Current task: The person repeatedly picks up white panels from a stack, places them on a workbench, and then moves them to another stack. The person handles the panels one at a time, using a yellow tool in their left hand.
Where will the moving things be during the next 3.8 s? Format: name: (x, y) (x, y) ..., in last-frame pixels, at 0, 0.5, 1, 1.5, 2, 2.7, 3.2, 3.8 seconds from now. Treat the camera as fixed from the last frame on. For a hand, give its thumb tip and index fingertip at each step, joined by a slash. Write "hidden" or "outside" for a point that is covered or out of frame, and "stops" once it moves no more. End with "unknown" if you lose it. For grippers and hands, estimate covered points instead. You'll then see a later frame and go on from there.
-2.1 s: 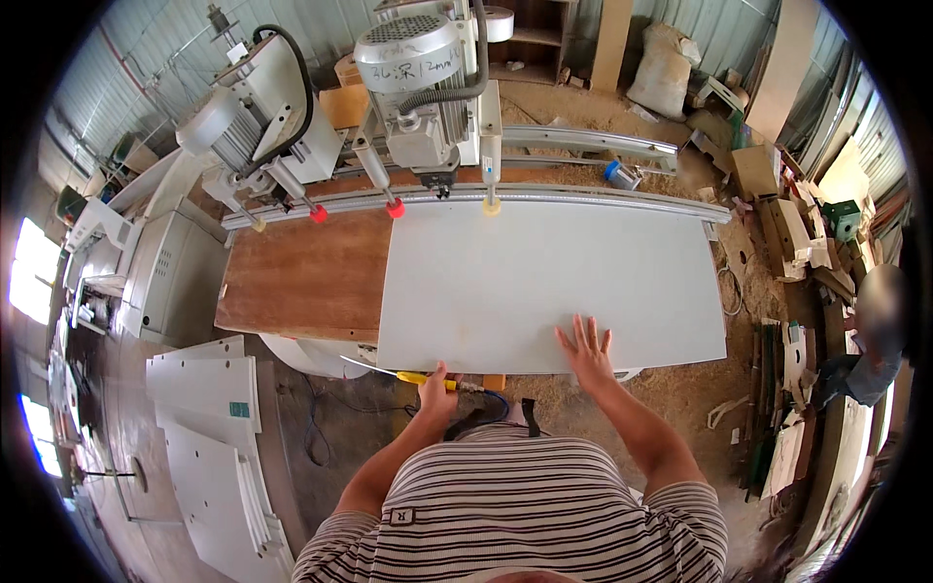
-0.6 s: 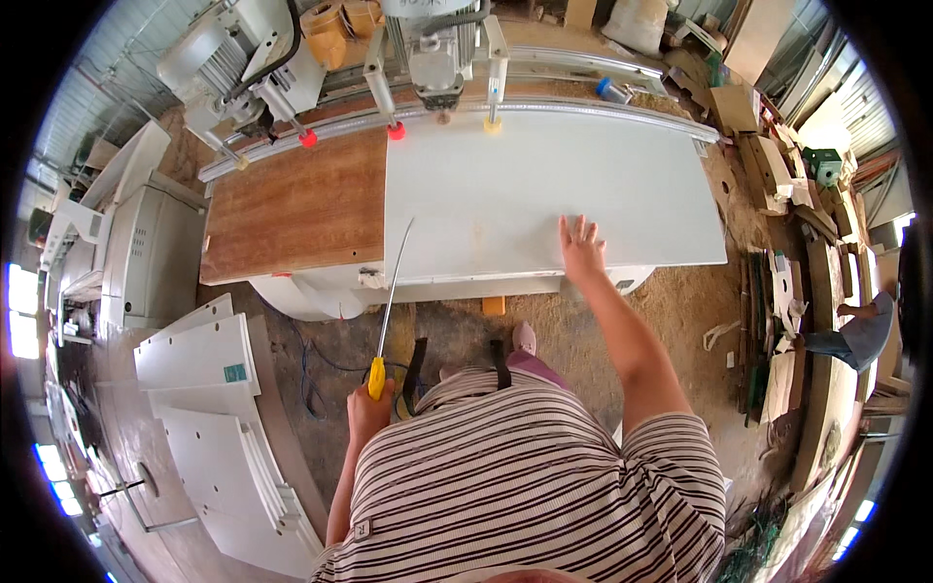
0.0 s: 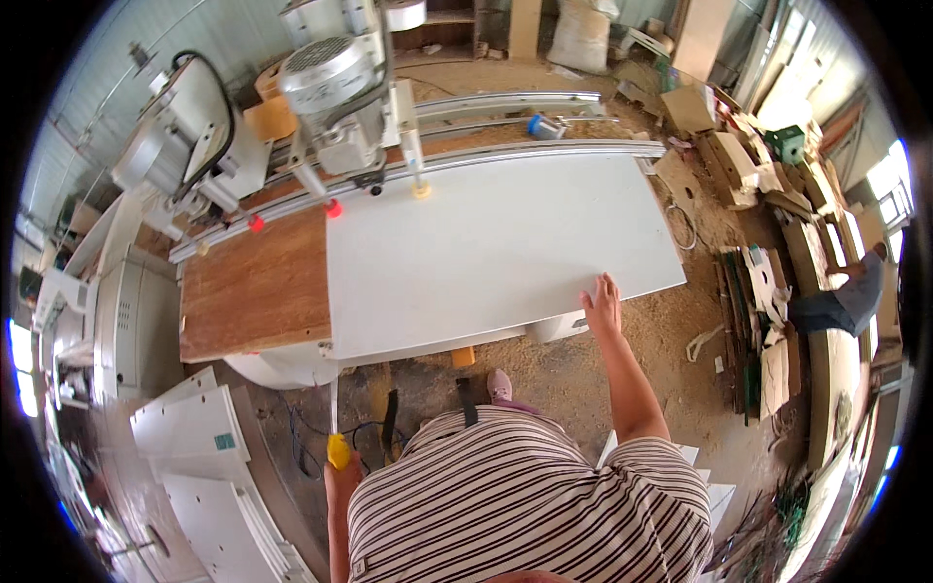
yellow air blow gun with long metal nozzle: (337, 446) (357, 442) (351, 431) (372, 433) (350, 455) (335, 464) (333, 465) (320, 475)
long white panel: (496, 251) (508, 248) (484, 257) (367, 270) (303, 285) stops
left hand: (357, 452)/(356, 463) (361, 449)/(359, 458) (370, 439)/(370, 451) (383, 441)/(379, 443) (360, 464)/(357, 464) (345, 470)/(344, 475) (347, 473)/(345, 481) (342, 486)/(341, 483)
right hand: (584, 294)/(600, 276) (649, 271)/(678, 273) (645, 288)/(669, 290) (543, 309)/(555, 310) (445, 323)/(461, 323) (437, 320)/(454, 320) (436, 319)/(456, 320) (443, 323)/(446, 329)

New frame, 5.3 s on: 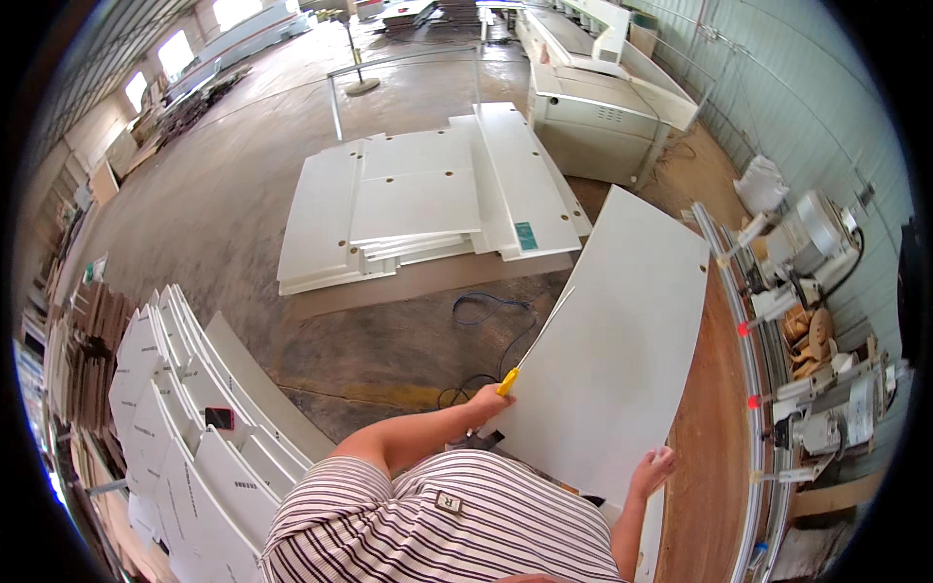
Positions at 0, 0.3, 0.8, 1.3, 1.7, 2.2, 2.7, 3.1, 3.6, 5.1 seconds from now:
yellow air blow gun with long metal nozzle: (509, 380) (458, 340) (397, 299) (285, 331) (253, 329) (254, 279) (284, 299) (236, 289) (282, 335) (410, 427)
long white panel: (612, 343) (579, 331) (511, 261) (361, 245) (322, 256) (320, 217) stops
left hand: (516, 398)/(512, 397) (461, 356)/(460, 356) (403, 307)/(399, 309) (296, 334)/(297, 342) (262, 329)/(263, 336) (260, 283)/(258, 286) (287, 296)/(284, 306) (242, 275)/(244, 275) (278, 359)/(283, 363) (380, 437)/(394, 431)
right hand: (655, 450)/(661, 455) (638, 396)/(631, 407) (584, 280)/(582, 295) (410, 228)/(434, 233) (359, 234)/(379, 239) (340, 271)/(359, 252) (352, 288)/(357, 286) (286, 285)/(272, 283) (293, 304)/(298, 302) (271, 353)/(269, 351)

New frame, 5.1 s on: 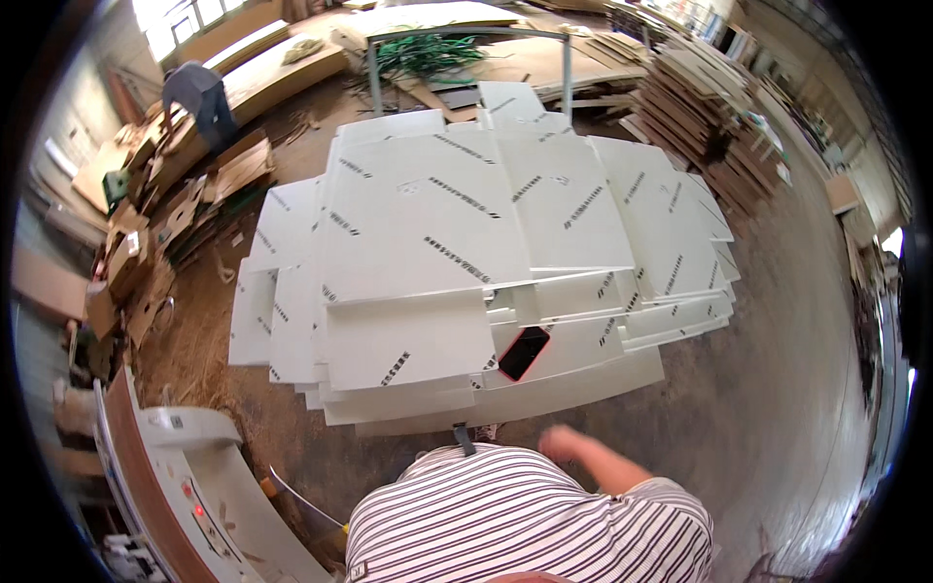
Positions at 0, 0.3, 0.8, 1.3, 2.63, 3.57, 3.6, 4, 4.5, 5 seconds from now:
yellow air blow gun with long metal nozzle: (345, 528) (352, 480) (344, 451) (309, 438) (343, 482) outside outside outside (247, 580) (234, 560)
square white panel with printed film on one side: (420, 211) (420, 211) (424, 223) (472, 257) (351, 364) (258, 500) (254, 506) (220, 550) (180, 522) (166, 513)
left hand: (363, 500)/(361, 509) (362, 483)/(355, 490) (359, 451)/(359, 464) (326, 434)/(330, 441) (370, 476)/(361, 464) outside outside outside (245, 569)/(245, 570) (232, 552)/(236, 555)
right hand: (544, 455)/(550, 452) (526, 279)/(520, 286) (512, 289)/(511, 288) (622, 305)/(620, 296) (490, 315)/(501, 289) (270, 376)/(286, 383) (262, 380)/(278, 387) (186, 448)/(200, 441) (158, 442)/(169, 433) (170, 483)/(156, 474)

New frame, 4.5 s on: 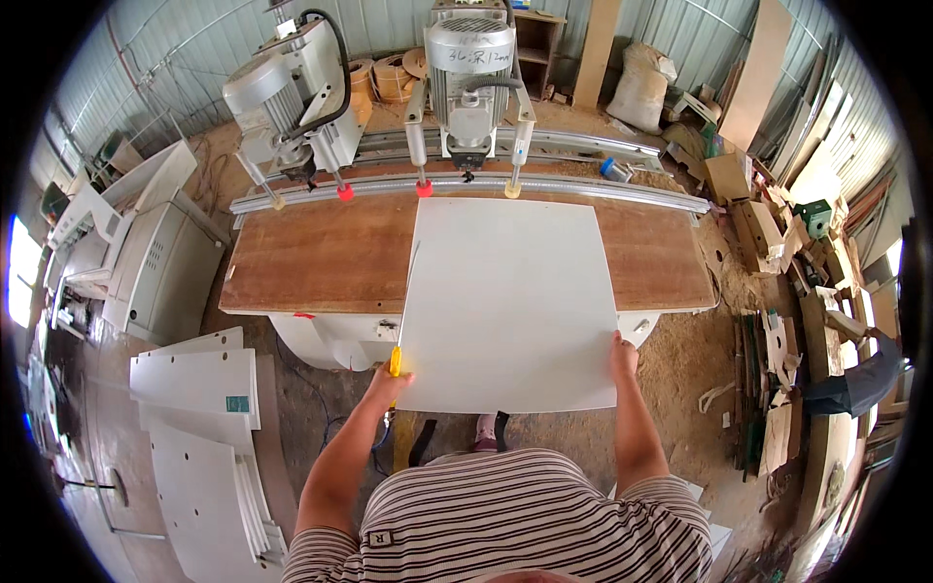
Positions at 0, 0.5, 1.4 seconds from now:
yellow air blow gun with long metal nozzle: (397, 359) (430, 346) (380, 422)
square white panel with printed film on one side: (510, 302) (531, 283) (530, 292)
left hand: (412, 377)/(412, 366) (442, 360)/(436, 353) (391, 432)/(385, 421)
right hand: (617, 331)/(616, 346) (564, 323)/(584, 299) (503, 375)/(485, 343)

